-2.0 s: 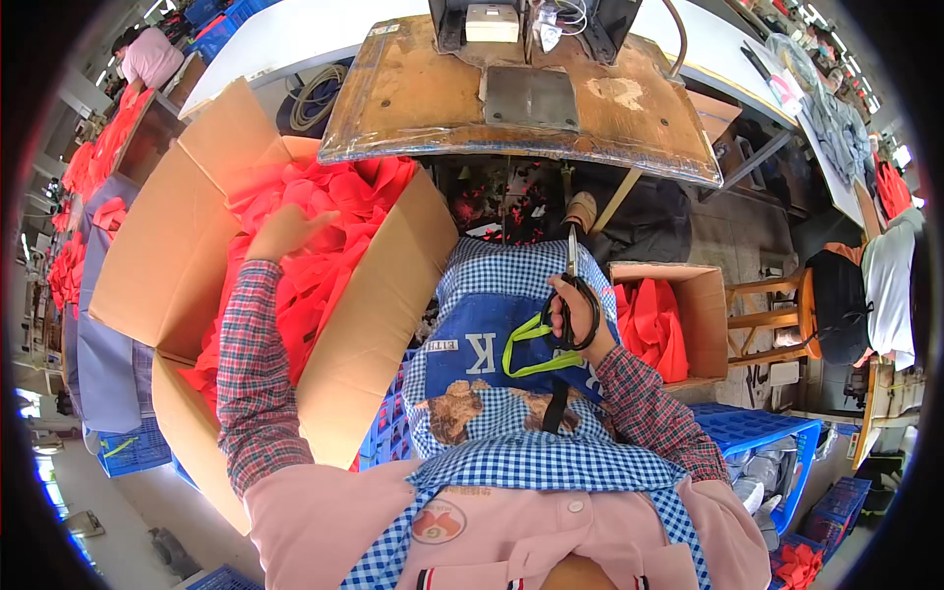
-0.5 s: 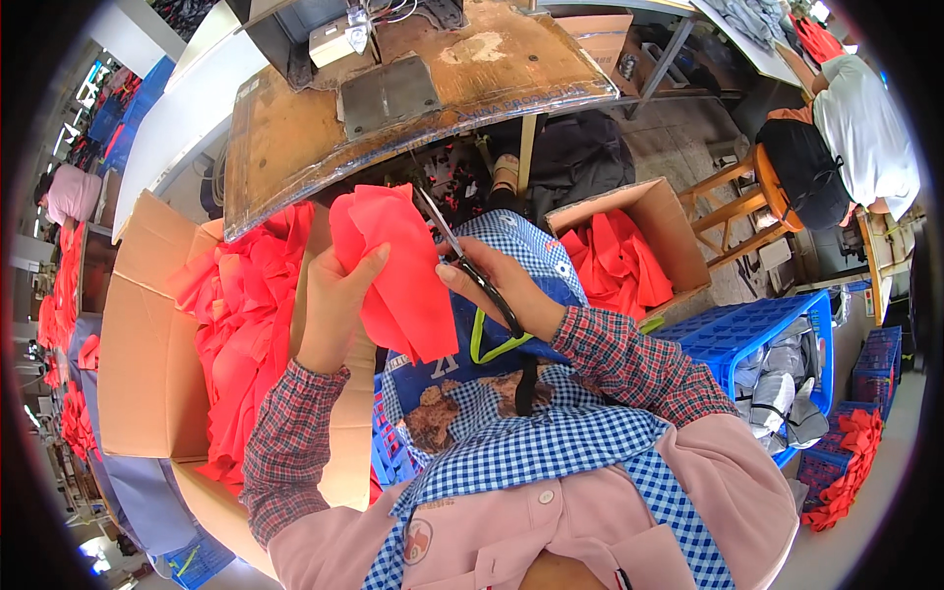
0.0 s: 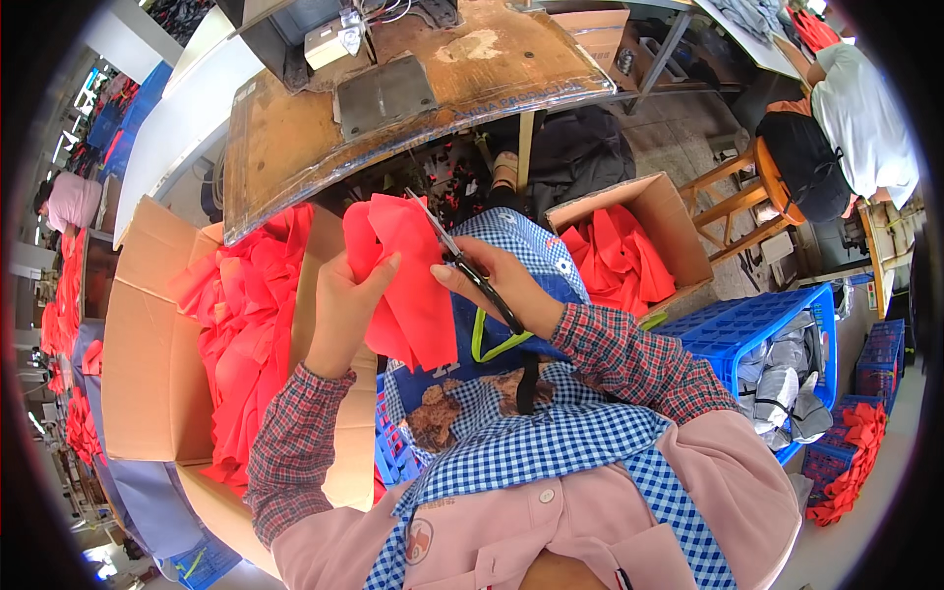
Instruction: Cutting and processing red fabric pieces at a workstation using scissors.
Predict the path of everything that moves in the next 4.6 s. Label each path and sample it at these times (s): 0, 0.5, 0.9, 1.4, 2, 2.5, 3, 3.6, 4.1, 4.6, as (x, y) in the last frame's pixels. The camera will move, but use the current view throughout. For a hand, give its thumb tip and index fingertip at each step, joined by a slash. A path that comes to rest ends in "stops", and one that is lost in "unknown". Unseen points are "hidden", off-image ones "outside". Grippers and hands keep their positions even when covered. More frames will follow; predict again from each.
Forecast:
black-handled scissors with green ribbon: (457, 258) (462, 262) (468, 268) (474, 280) (506, 244) (502, 243) (497, 245) (510, 240) (502, 251) (521, 212)
red fabric piece: (403, 277) (404, 280) (405, 286) (400, 293) (298, 148) (303, 120) (415, 184) hidden hidden hidden
left hand: (394, 261)/(397, 247) (396, 257)/(400, 251) (403, 268)/(405, 258) (401, 258)/(403, 245) (289, 110)/(297, 96) (304, 79)/(311, 66) (434, 147)/(447, 119) (231, 297)/(230, 271) (209, 260)/(202, 247) (470, 241)/(441, 198)
right hand: (436, 275)/(437, 257) (442, 276)/(443, 269) (448, 279)/(448, 276) (456, 288)/(464, 294) (491, 239)/(479, 254) (491, 240)/(476, 254) (481, 246)/(482, 264) (496, 241)/(485, 244) (480, 263)/(478, 253) (482, 232)/(480, 193)

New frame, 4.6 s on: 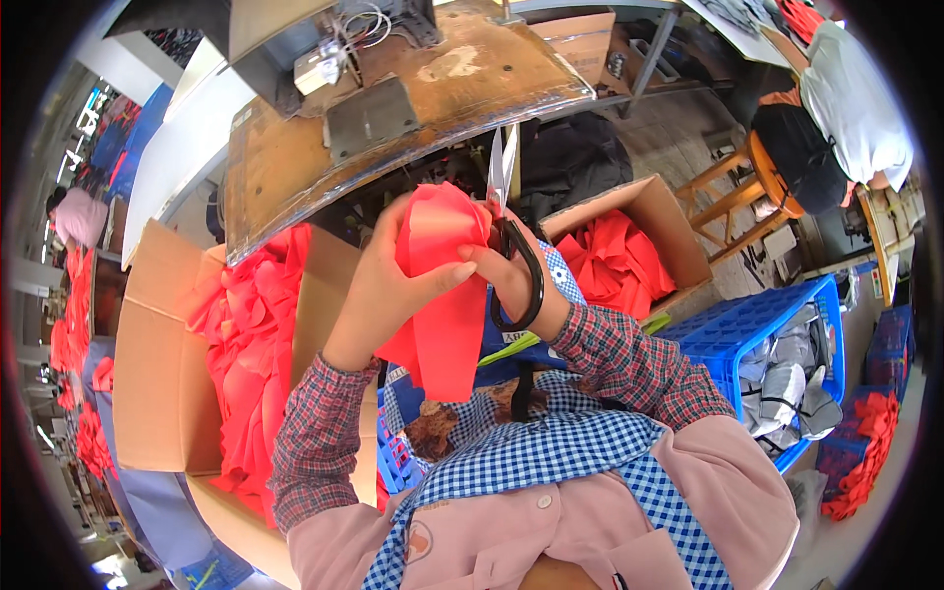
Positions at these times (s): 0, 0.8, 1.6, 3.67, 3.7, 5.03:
black-handled scissors with green ribbon: (501, 224) (473, 264) (480, 270) (434, 141) (441, 146) (378, 53)
red fabric piece: (443, 288) (428, 288) (430, 302) (366, 199) (370, 194) hidden
left hand: (452, 256)/(424, 216) (411, 257)/(410, 241) (423, 272)/(424, 255) (319, 177)/(308, 152) (324, 171)/(313, 146) unknown
right hand: (464, 246)/(461, 209) (452, 282)/(462, 255) (462, 285)/(467, 279) (406, 164)/(397, 151) (412, 183)/(402, 158) (350, 42)/(347, 56)

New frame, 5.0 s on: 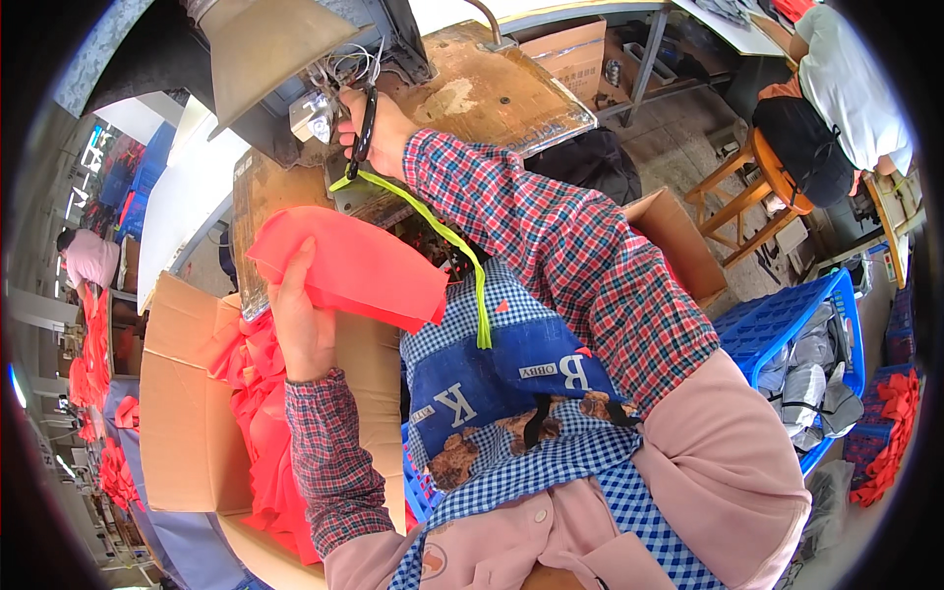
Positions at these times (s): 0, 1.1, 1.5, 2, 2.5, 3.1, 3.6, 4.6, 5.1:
black-handled scissors with green ribbon: (369, 97) (442, 264) (511, 287) (512, 287) (510, 286) (508, 286) (513, 307) (508, 294) (419, 337)
red fabric piece: hidden (286, 218) (307, 188) (315, 184) (320, 193) (321, 220) (580, 289) hidden hidden
right hand: (340, 90)/(339, 102) (422, 279)/(419, 280) (495, 296)/(491, 294) (500, 297)/(493, 296) (499, 299)/(492, 297) (496, 298)/(490, 298) (495, 297)/(493, 312) (490, 312)/(485, 302) (409, 363)/(399, 332)

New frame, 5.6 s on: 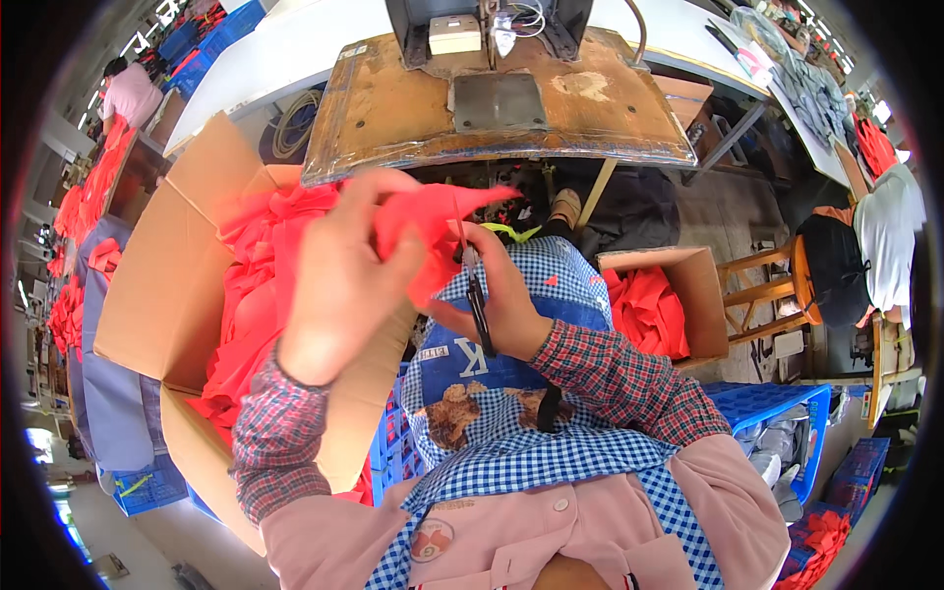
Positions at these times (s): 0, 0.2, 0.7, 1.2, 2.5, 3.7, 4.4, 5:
black-handled scissors with green ribbon: (472, 280) (523, 260) (518, 257) (512, 262) (552, 266) (565, 277) stops
red fabric piece: (428, 229) (481, 241) (452, 264) hidden (432, 241) (443, 99) (436, 162) hidden
left hand: (408, 230)/(406, 186) (490, 233)/(455, 175) (461, 230)/(457, 210) unknown
right hand: (434, 301)/(451, 227) (477, 276)/(481, 228) (501, 260)/(497, 248) (490, 271)/(490, 255) (542, 257)/(530, 277) (554, 274)/(543, 285) stops

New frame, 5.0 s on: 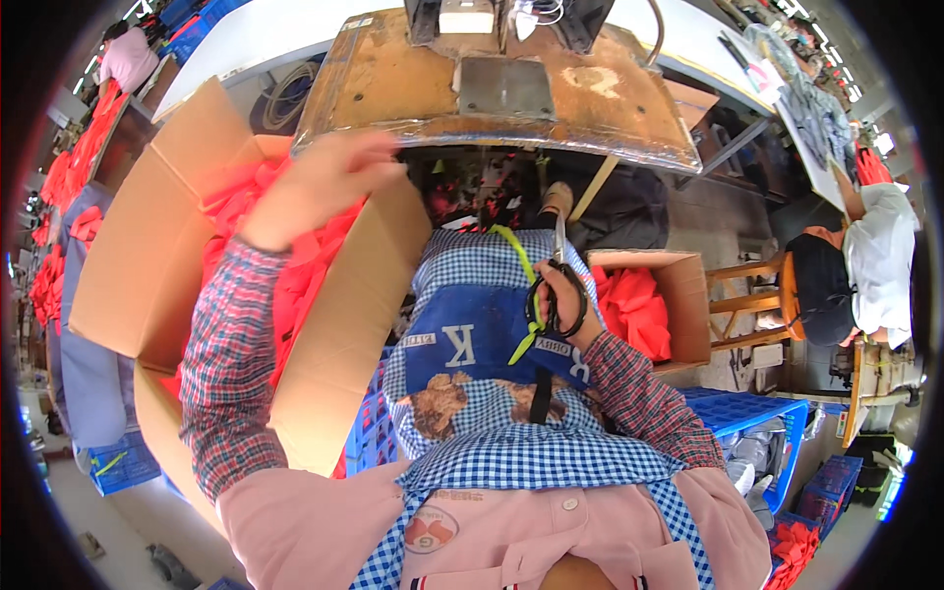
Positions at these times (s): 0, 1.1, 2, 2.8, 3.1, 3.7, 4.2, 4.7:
black-handled scissors with green ribbon: (558, 268) (544, 235) (493, 294) (495, 295) (498, 297) (543, 272) (556, 270) (553, 271)
red fabric piece: hidden (454, 299) (436, 297) (436, 299) (437, 305) (418, 217) (431, 81) (441, 78)
left hand: (395, 174)/(393, 150) (442, 277)/(445, 235) (441, 260)/(443, 243) (445, 264)/(449, 252) (450, 275)/(453, 265) (431, 174)/(439, 162) (460, 41)/(460, 35) (471, 44)/(472, 38)
right hand: (545, 268)/(536, 273) (503, 248)/(512, 218) (473, 303)/(478, 289) (477, 302)/(477, 300) (480, 301)/(480, 303) (534, 262)/(516, 273) (553, 261)/(530, 270) (548, 263)/(528, 271)

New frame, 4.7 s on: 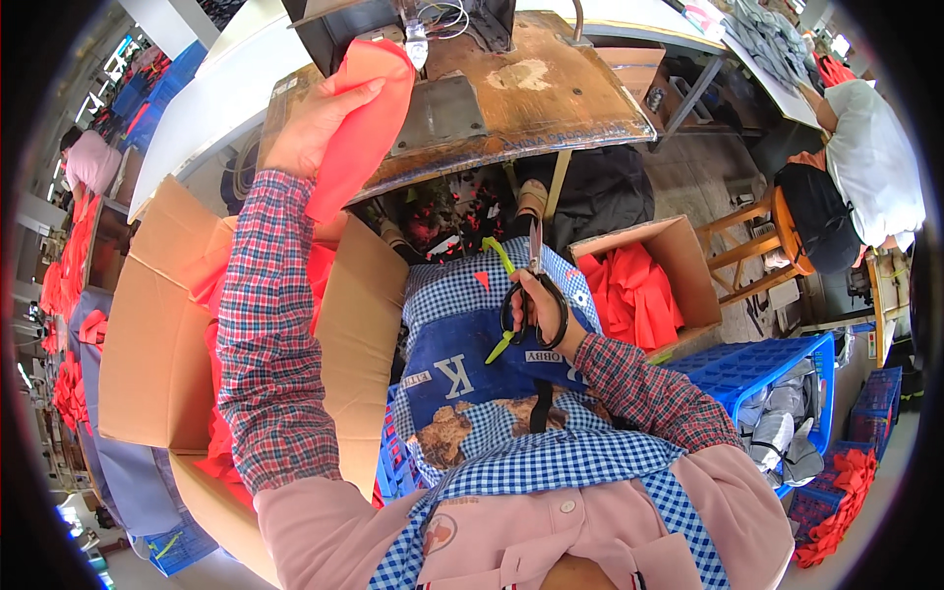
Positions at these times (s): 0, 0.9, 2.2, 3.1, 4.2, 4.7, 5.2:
black-handled scissors with green ribbon: (534, 277) (526, 277) (491, 284) (522, 284) (517, 280) (511, 276) (526, 278)
red fabric piece: (364, 124) (657, 275) hidden hidden hidden hidden hidden
left hand: (381, 82)/(385, 73) (616, 200)/(587, 153) (486, 257)/(495, 271) (519, 257)/(524, 269) outside outside/(381, 578) (227, 386)/(216, 381)
right hand: (526, 272)/(510, 283) (516, 277)/(511, 289) (561, 337)/(578, 318) (581, 311)/(588, 309) (515, 320)/(510, 275) (507, 307)/(501, 274) (522, 305)/(515, 278)

